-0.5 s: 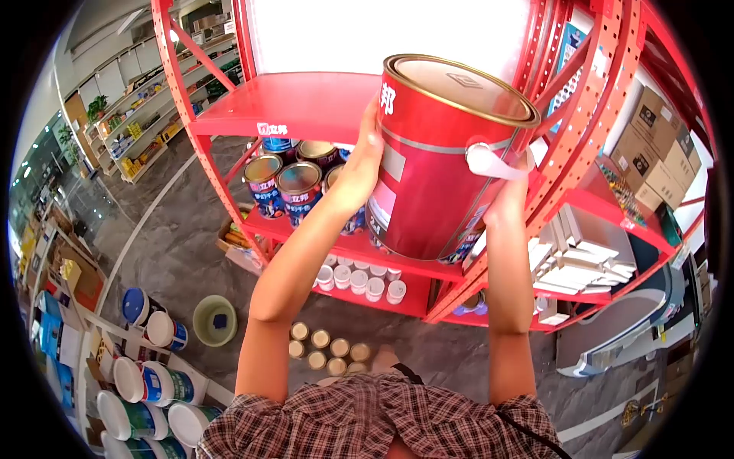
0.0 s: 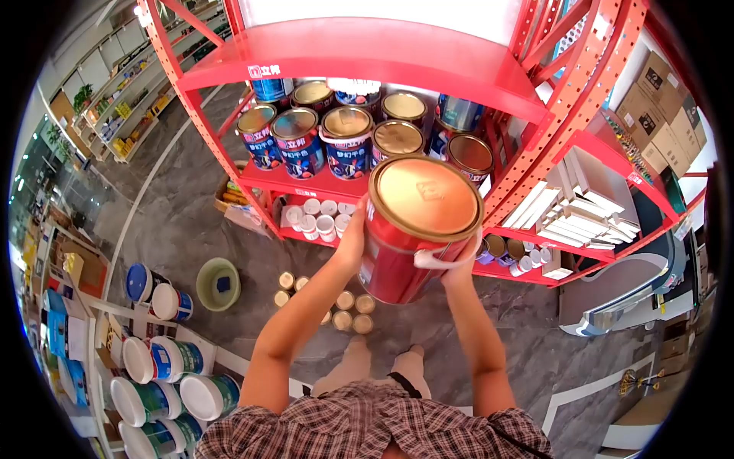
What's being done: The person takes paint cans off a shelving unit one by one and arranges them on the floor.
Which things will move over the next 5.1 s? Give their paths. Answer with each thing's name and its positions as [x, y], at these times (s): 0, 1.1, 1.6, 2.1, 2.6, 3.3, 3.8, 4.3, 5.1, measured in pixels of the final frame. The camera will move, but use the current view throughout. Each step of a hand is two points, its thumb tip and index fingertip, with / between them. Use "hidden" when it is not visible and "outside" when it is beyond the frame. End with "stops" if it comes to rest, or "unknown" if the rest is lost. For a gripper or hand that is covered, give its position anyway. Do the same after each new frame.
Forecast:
large red paint can with gold lid: [419, 227] [412, 310] [404, 309] [399, 309] stops
left hand: [360, 201]/[376, 199] [386, 303]/[392, 298] [383, 303]/[387, 302] [383, 303]/[387, 302] [383, 301]/[385, 299] [396, 298]/[391, 294] [395, 299]/[390, 293] [386, 306]/[380, 296] [343, 317]/[342, 307]

